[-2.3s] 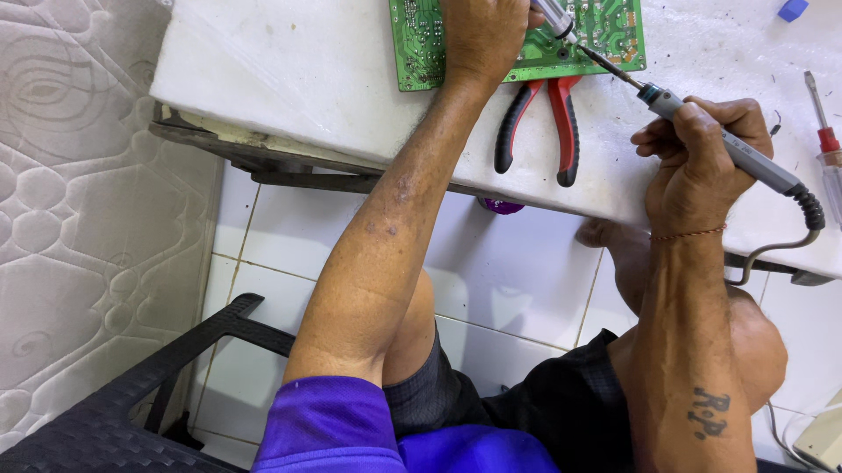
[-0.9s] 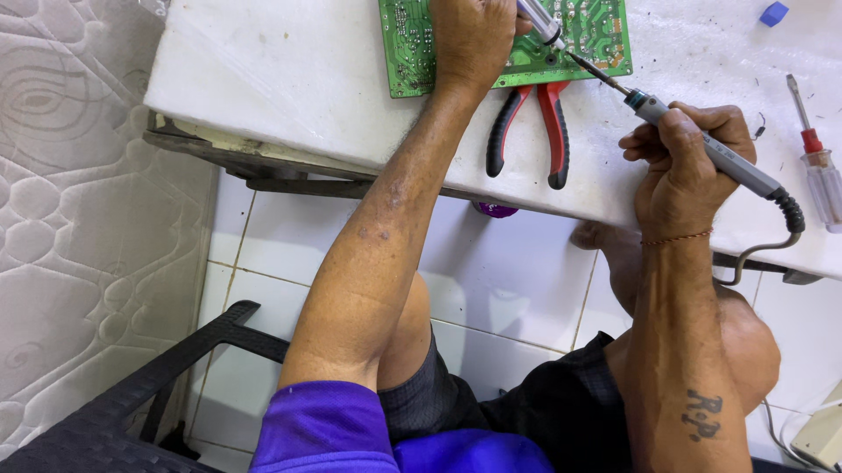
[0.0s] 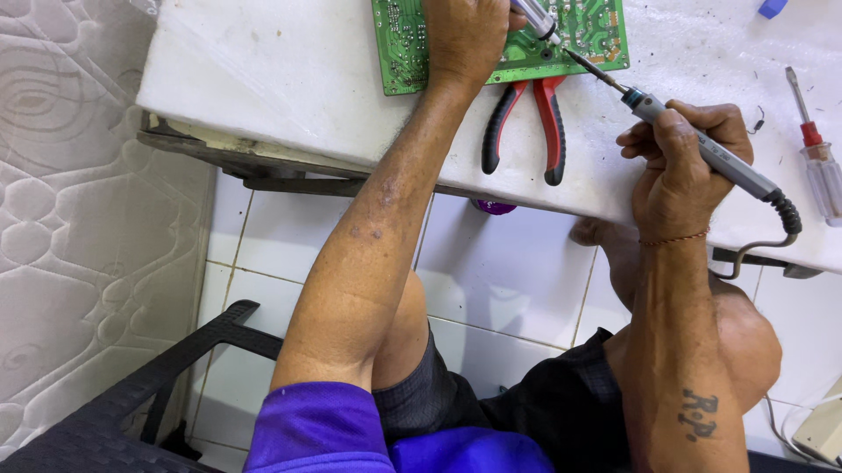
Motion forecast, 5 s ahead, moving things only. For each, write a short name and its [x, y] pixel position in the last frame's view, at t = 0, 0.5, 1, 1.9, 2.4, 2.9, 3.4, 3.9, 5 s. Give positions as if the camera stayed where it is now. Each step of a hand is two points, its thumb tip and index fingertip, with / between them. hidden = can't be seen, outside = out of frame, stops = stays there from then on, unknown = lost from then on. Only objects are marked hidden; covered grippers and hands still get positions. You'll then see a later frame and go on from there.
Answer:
grey soldering iron: [682, 133] [717, 129] [735, 134] [711, 139] [725, 111] [706, 119] [697, 118] stops
blue and silver desoldering pump: [525, 8] [525, 8] [525, 9] outside outside outside outside outside outside
right hand: [667, 114]/[676, 121] [712, 118]/[716, 128] [734, 123]/[734, 126] [697, 116]/[697, 127] [716, 89]/[700, 103] [681, 97]/[684, 114] [671, 96]/[673, 108] stops

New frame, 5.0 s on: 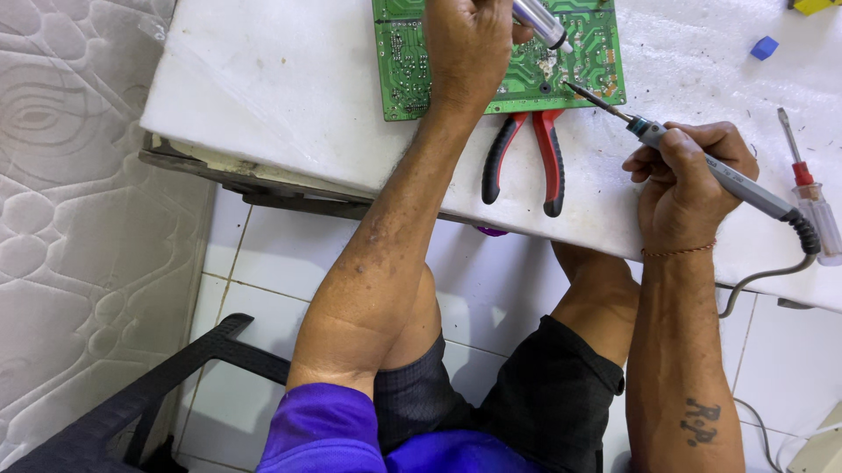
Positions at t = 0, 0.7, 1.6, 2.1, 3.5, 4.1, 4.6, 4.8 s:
grey soldering iron: [689, 158] [686, 166] [652, 185] [641, 184] [671, 175] [645, 184] [655, 181] [654, 180]
blue and silver desoldering pump: [522, 7] [504, 17] [505, 22] [505, 21] [500, 16] stops
left hand: outside outside/[502, 0] outside/[508, 5] outside/[504, 10] outside outside outside outside
right hand: [667, 138]/[671, 149] [665, 145]/[670, 149] [630, 157]/[645, 162] [624, 161]/[638, 163] [651, 154]/[661, 156] [628, 160]/[639, 162] [638, 159]/[649, 163] [636, 158]/[646, 163]

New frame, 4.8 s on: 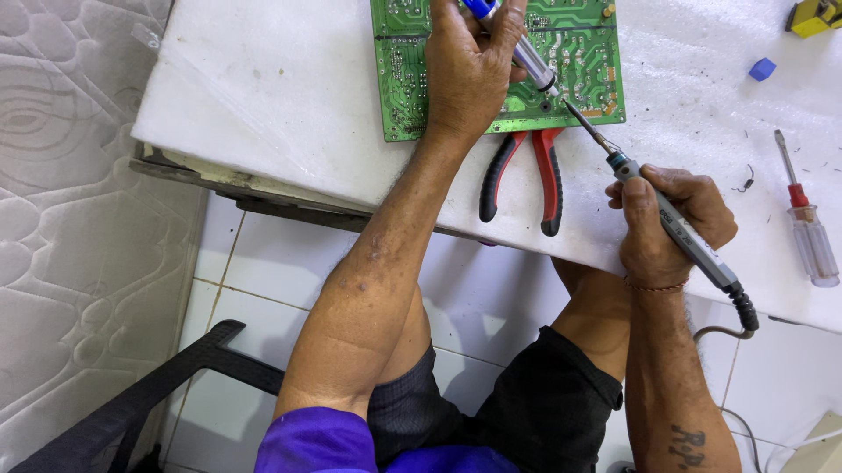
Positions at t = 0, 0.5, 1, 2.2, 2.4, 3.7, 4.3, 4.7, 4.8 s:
grey soldering iron: [654, 201] [687, 197] [675, 197] [673, 194] [670, 193] [678, 188] stops
left hand: [521, 2]/outside [520, 4]/outside [531, 14]/[491, 5] [530, 14]/[498, 23] [530, 13]/[499, 24] [530, 15]/[499, 28] [531, 15]/[499, 16] [532, 12]/[507, 28] [531, 11]/[507, 28]
right hand: [637, 178]/[646, 183] [670, 176]/[677, 173] [653, 177]/[660, 173] [653, 175]/[660, 174] [650, 174]/[658, 173] [658, 169]/[661, 170] stops

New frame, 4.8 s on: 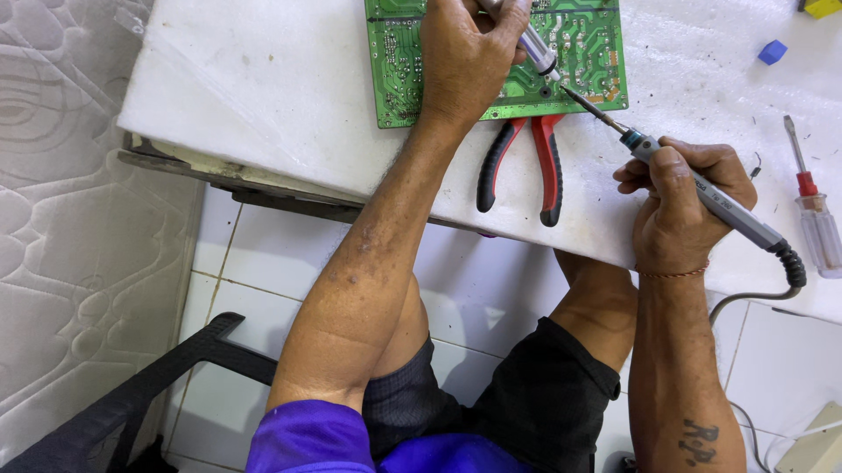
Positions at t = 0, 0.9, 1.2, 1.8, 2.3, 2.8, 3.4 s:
grey soldering iron: [679, 175] [682, 178] [681, 176] [682, 179] [691, 185] [710, 187] [713, 171]
blue and silver desoldering pump: [504, 13] [502, 12] [502, 11] [500, 7] outside outside outside
left hand: outside/[503, 11] outside outside outside outside outside outside
right hand: [663, 155]/[663, 159] [663, 160]/[666, 161] [661, 158]/[665, 156] [663, 157]/[664, 156] [664, 162]/[670, 177] [697, 155]/[687, 150] [696, 144]/[691, 151]

